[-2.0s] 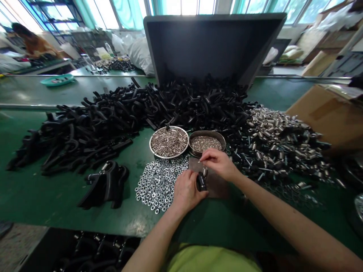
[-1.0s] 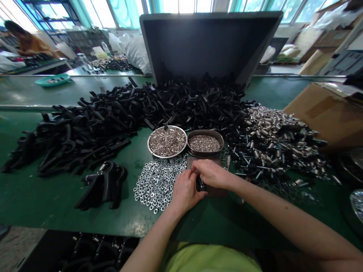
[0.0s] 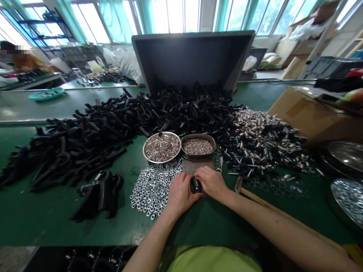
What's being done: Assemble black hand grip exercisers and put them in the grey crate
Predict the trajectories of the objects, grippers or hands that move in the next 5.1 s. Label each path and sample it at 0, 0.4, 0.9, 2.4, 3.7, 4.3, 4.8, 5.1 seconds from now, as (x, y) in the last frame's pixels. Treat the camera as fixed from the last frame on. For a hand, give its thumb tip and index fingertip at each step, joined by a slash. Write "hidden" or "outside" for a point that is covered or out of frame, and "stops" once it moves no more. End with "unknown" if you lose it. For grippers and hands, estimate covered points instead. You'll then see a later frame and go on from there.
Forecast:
black grip handle with spring: (195, 186) (197, 186) (196, 184) (200, 191) (199, 188) (215, 187) (217, 190) (218, 190)
black hooked grip handle: hidden hidden hidden hidden hidden hidden (118, 151) (109, 134)
left hand: (200, 194)/(194, 179) (201, 195)/(198, 175) (203, 191)/(197, 174) (206, 200)/(202, 180) (205, 198)/(197, 183) (172, 160)/(175, 155) (119, 151)/(118, 150) (121, 137)/(114, 128)
right hand: (196, 176)/(194, 179) (200, 149)/(198, 149) (203, 142)/(200, 144) (207, 181)/(211, 181) (245, 197)/(239, 188) (213, 174)/(209, 173) (214, 176)/(211, 177) (215, 176)/(212, 177)

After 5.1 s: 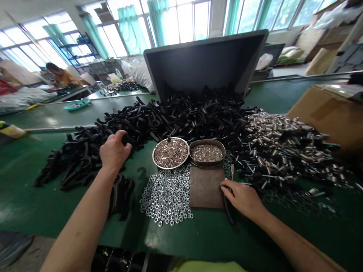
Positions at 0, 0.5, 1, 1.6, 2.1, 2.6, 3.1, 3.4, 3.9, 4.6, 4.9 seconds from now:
hammer with wooden handle: hidden (293, 238) (293, 238) (293, 238) (293, 238) (293, 238) (293, 238) (293, 238) (293, 238) (274, 220) (240, 209)
black grip handle with spring: (227, 202) (223, 216) (224, 225) (215, 219) (214, 225) (211, 212) stops
black hooked grip handle: (122, 141) (200, 200) (204, 204) (199, 202) (198, 212) (194, 206) (194, 206) (194, 206) (195, 208) (197, 193) (197, 193)
left hand: (132, 145)/(127, 137) (205, 212)/(207, 193) (225, 220)/(214, 201) (215, 214)/(200, 178) (214, 225)/(201, 192) (179, 165)/(180, 161) (170, 153)/(169, 154) (182, 172)/(181, 175) (197, 194)/(197, 196) (204, 198)/(203, 199) (203, 199)/(203, 198)
right hand: (224, 186)/(221, 187) (224, 197)/(218, 195) (220, 200)/(216, 202) (209, 194)/(207, 201) (204, 206)/(204, 205) (192, 163)/(191, 165) (181, 151)/(180, 150) (202, 175)/(199, 178) (199, 183)/(196, 182) (253, 204)/(246, 197) (224, 190)/(216, 184)

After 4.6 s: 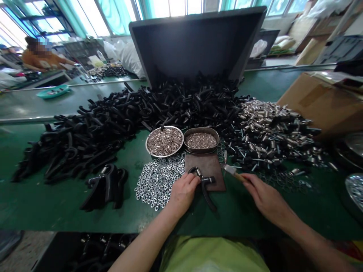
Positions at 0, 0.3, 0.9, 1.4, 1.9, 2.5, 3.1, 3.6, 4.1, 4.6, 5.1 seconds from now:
hammer with wooden handle: (264, 195) (234, 187) (242, 204) (272, 204) (237, 188) (237, 188) (237, 188) (237, 188) (237, 188) (237, 188) (274, 202)
black grip handle with spring: (208, 194) (207, 194) (207, 197) (185, 179) (193, 185) (193, 185) (193, 185) (193, 185) (193, 187) stops
black hooked grip handle: (192, 178) (192, 178) (191, 184) (203, 181) (209, 185) stops
left hand: (199, 181)/(198, 183) (198, 183)/(198, 182) (192, 189)/(191, 184) (204, 182)/(202, 174) (200, 152)/(202, 149) (200, 139)/(201, 139) (191, 171)/(188, 172) (201, 175)/(201, 174) stops
right hand: (244, 183)/(238, 179) (218, 173)/(210, 168) (222, 192)/(212, 181) (248, 185)/(245, 180) (206, 142)/(206, 142) (209, 139)/(205, 138) (203, 161)/(202, 162) (202, 161)/(201, 163) (203, 162)/(202, 163) (229, 172)/(224, 168) (263, 196)/(260, 192)

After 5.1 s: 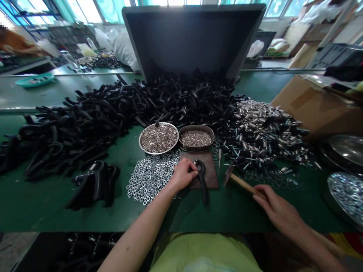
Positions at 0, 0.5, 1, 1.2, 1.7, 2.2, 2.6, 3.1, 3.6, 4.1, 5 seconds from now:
hammer with wooden handle: (264, 198) (232, 160) (248, 180) (229, 190) (253, 195) (270, 198) stops
black grip handle with spring: (187, 187) (186, 187) (189, 179) (189, 179) (148, 169) (65, 198) hidden hidden hidden hidden hidden
black hooked grip handle: (203, 182) (203, 180) (203, 181) (203, 184) (166, 170) (105, 189) hidden hidden hidden hidden hidden
black grip handle: hidden hidden hidden hidden hidden hidden (167, 112) (148, 118) (164, 170) (179, 185) (199, 199)
metal spring with adjusting screw: hidden hidden hidden hidden hidden hidden hidden (247, 141) (214, 167) (203, 184) (206, 181)
left hand: (196, 172)/(196, 171) (195, 172)/(194, 171) (192, 181)/(188, 178) (190, 182)/(189, 182) (153, 169)/(151, 170) (109, 152)/(104, 150) (171, 118)/(174, 113) (151, 114)/(150, 113) (158, 172)/(165, 168) (198, 186)/(195, 180) (213, 192)/(206, 188)
right hand: (254, 193)/(252, 189) (229, 166)/(221, 151) (239, 182)/(227, 164) (225, 186)/(214, 173) unknown

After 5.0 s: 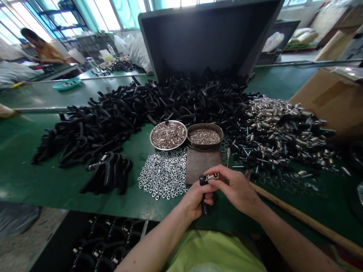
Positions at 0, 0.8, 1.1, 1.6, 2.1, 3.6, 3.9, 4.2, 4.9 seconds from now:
black grip handle: (204, 194) (187, 192) (196, 187) (204, 191) (205, 188) (195, 177) (195, 175) (190, 167) (201, 174)
metal spring with adjusting screw: (212, 177) (194, 176) (203, 168) hidden hidden (190, 166) (190, 162) (193, 154) (203, 163)
left hand: (218, 188)/(213, 184) (196, 185)/(197, 187) (197, 166)/(207, 181) (207, 171)/(213, 186) (214, 182)/(213, 188) (194, 169)/(194, 173) (193, 167)/(195, 169) (197, 164)/(187, 161) (207, 183)/(200, 167)
right hand: (211, 180)/(205, 176) (226, 163)/(227, 166) (214, 165)/(212, 167) (209, 177)/(206, 179) (210, 171)/(205, 177) (207, 170)/(200, 170) (205, 171)/(200, 169) (203, 163)/(202, 167) (179, 135)/(178, 137)

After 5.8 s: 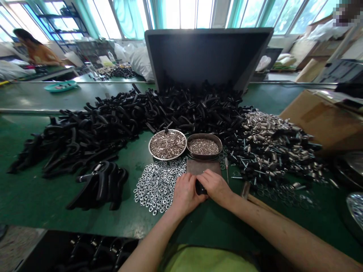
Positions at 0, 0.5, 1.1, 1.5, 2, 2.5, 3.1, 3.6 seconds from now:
hammer with wooden handle: (269, 210) (269, 210) (269, 210) (269, 210) (269, 210) (288, 222) (289, 224) (283, 222)
black grip handle: (200, 187) (202, 187) (188, 182) (198, 191) (201, 181) (203, 189) (196, 183) (186, 188)
metal spring with adjusting screw: (204, 176) (205, 176) (200, 171) (200, 171) (206, 171) (211, 181) (207, 178) (190, 168)
left hand: (206, 195)/(199, 184) (206, 197)/(205, 175) (193, 173)/(192, 169) (191, 175)/(199, 178) (209, 187)/(205, 172) (208, 202)/(203, 183) (206, 190)/(198, 172) (179, 171)/(187, 177)
right hand: (200, 182)/(198, 183) (207, 149)/(205, 149) (213, 156)/(211, 156) (207, 178)/(206, 180) (210, 178)/(208, 179) (254, 203)/(258, 199) (263, 207)/(261, 203) (207, 187)/(205, 188)

